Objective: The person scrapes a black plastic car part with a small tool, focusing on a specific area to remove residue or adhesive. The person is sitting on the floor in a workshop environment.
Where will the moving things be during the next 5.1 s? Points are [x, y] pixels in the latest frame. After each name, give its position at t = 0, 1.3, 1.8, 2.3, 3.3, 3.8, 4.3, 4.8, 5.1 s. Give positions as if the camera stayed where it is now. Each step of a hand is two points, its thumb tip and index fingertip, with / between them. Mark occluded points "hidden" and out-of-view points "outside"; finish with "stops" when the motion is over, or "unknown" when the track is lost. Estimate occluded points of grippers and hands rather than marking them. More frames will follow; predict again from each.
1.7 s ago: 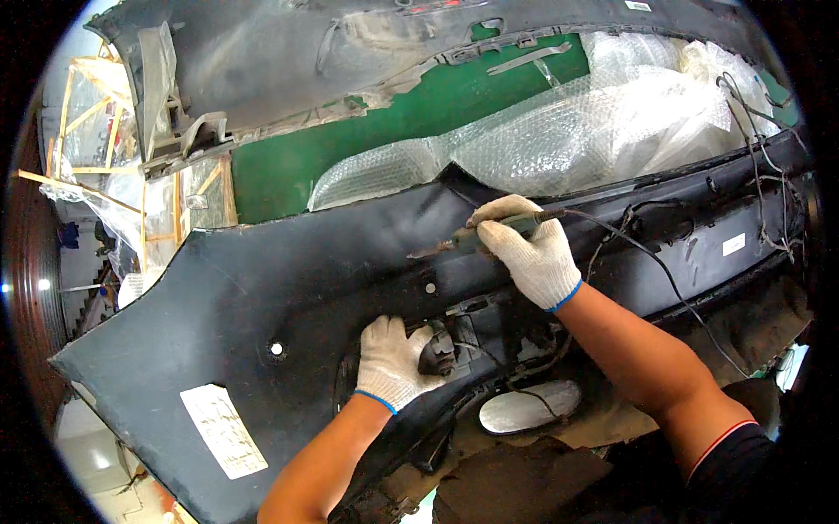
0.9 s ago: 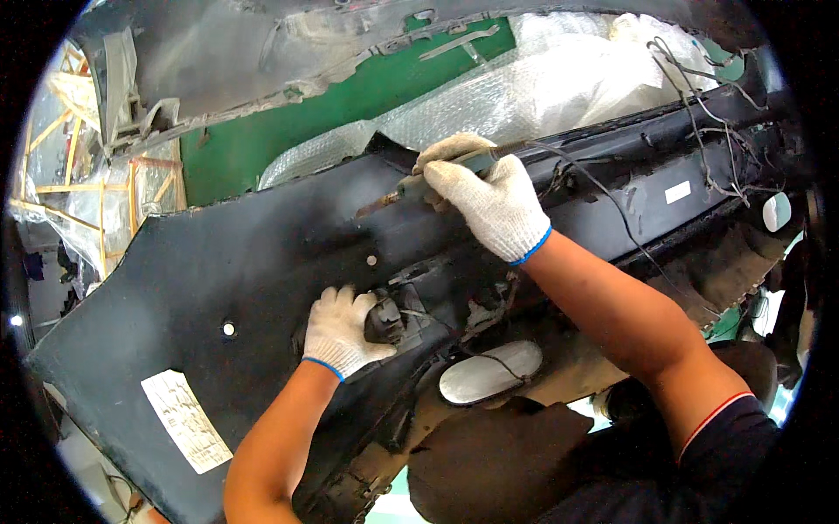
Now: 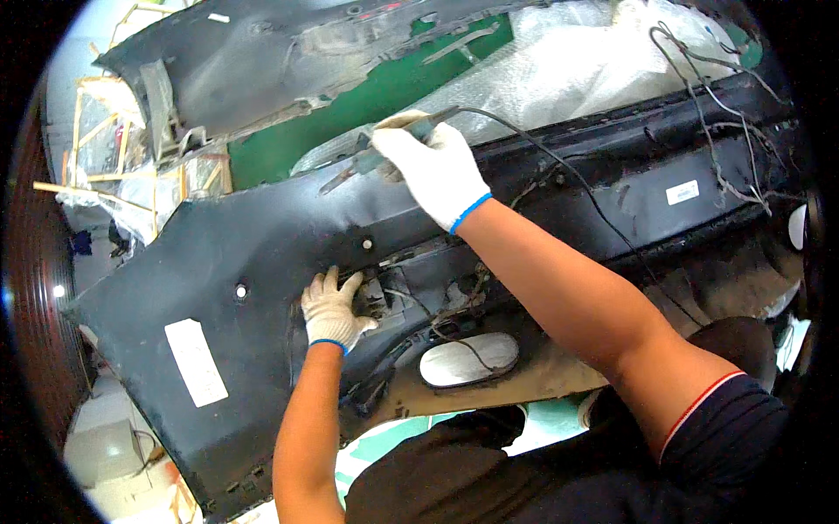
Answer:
corded soldering iron with teal handle: [368, 160] [319, 284] [316, 259] [317, 272] [327, 275] [327, 268] [327, 285] stops
left hand: [371, 326]/[358, 276] [377, 331]/[324, 323] [315, 332]/[285, 324] [308, 320]/[283, 325] stops
right hand: [378, 135]/[377, 138] [323, 266]/[323, 262] [320, 239]/[321, 241] [318, 255]/[319, 259] [330, 259]/[331, 264] [330, 248]/[331, 252] [329, 267]/[330, 273] [329, 273]/[330, 277] [327, 279]/[330, 280]

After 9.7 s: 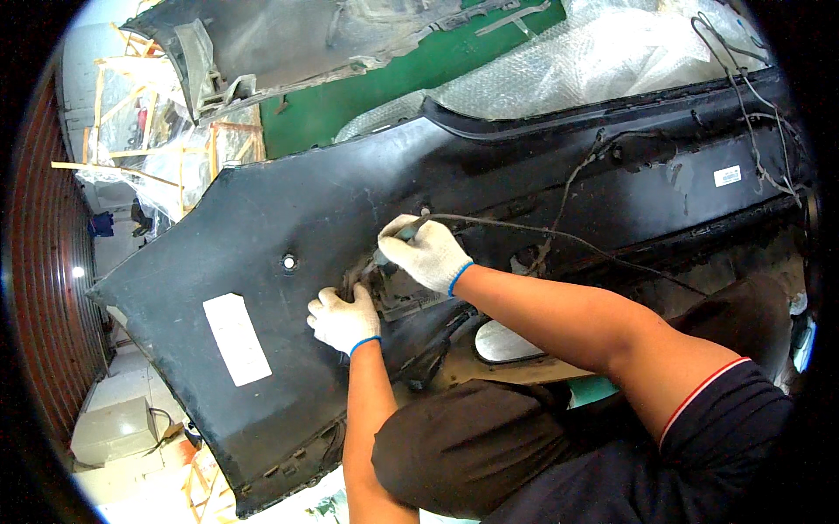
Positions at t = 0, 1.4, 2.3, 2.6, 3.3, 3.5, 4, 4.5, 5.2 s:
corded soldering iron with teal handle: [383, 255] [384, 247] [395, 245] [387, 249] [394, 246] [395, 248] [397, 240] [399, 246] [384, 251]

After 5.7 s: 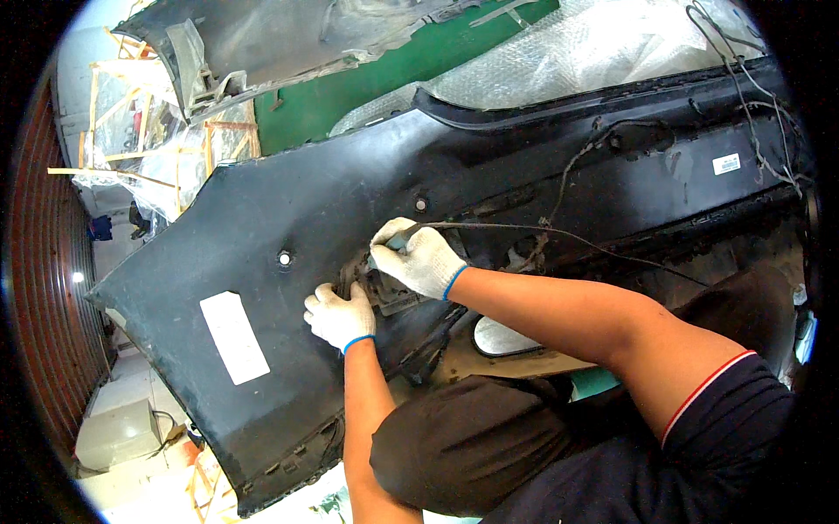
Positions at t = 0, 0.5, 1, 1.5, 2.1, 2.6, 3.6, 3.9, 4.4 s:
corded soldering iron with teal handle: [391, 245] [391, 252] [390, 239] [391, 257] [384, 246] [392, 248] [392, 250] [391, 261] [391, 271]
right hand: [376, 253]/[376, 248] [374, 258]/[376, 249] [375, 246]/[376, 244] [373, 266]/[375, 258] [382, 236]/[383, 239] [374, 257]/[376, 249] [375, 258]/[378, 254] [372, 270]/[378, 266] [371, 283]/[372, 275]

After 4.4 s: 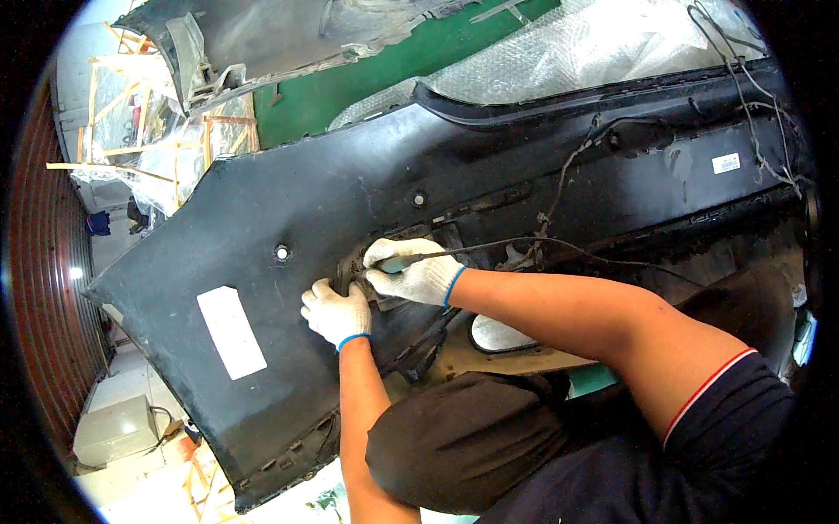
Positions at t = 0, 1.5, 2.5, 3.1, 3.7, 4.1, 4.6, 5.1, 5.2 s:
corded soldering iron with teal handle: [388, 266] [392, 276] [398, 260] [394, 262] [396, 259] [394, 265] [399, 248] [399, 259] [398, 263]
right hand: [369, 278]/[369, 269] [374, 286]/[373, 282] [378, 273]/[377, 265] [372, 272]/[375, 264] [374, 271]/[376, 263] [376, 276]/[377, 268] [375, 261]/[377, 256] [378, 270]/[377, 264] [378, 275]/[376, 267]

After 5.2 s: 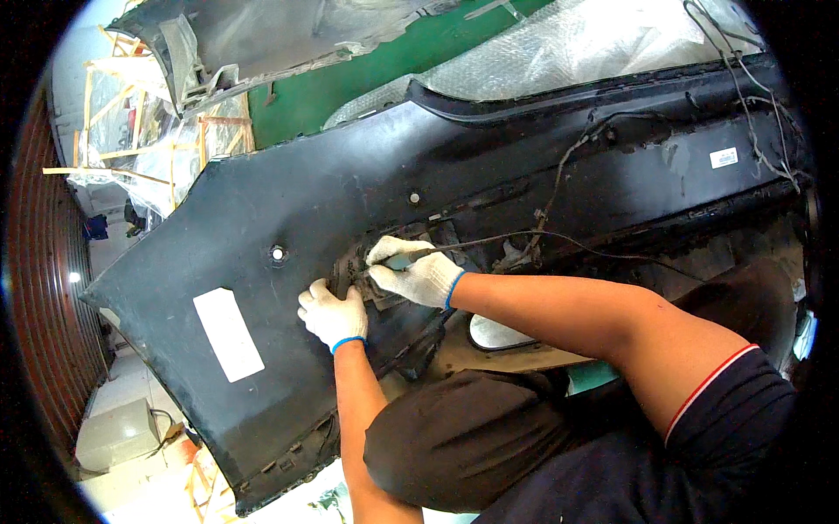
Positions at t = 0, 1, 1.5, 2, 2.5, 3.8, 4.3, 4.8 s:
corded soldering iron with teal handle: [393, 262] [393, 257] [392, 281] [392, 262] [397, 263] [394, 264] [397, 274] [398, 249]
right hand: [373, 275]/[371, 267] [371, 271]/[372, 264] [373, 290]/[366, 284] [372, 277]/[373, 272] [374, 276]/[374, 271] [372, 275]/[373, 271] [374, 283]/[374, 277] [376, 263]/[377, 258]

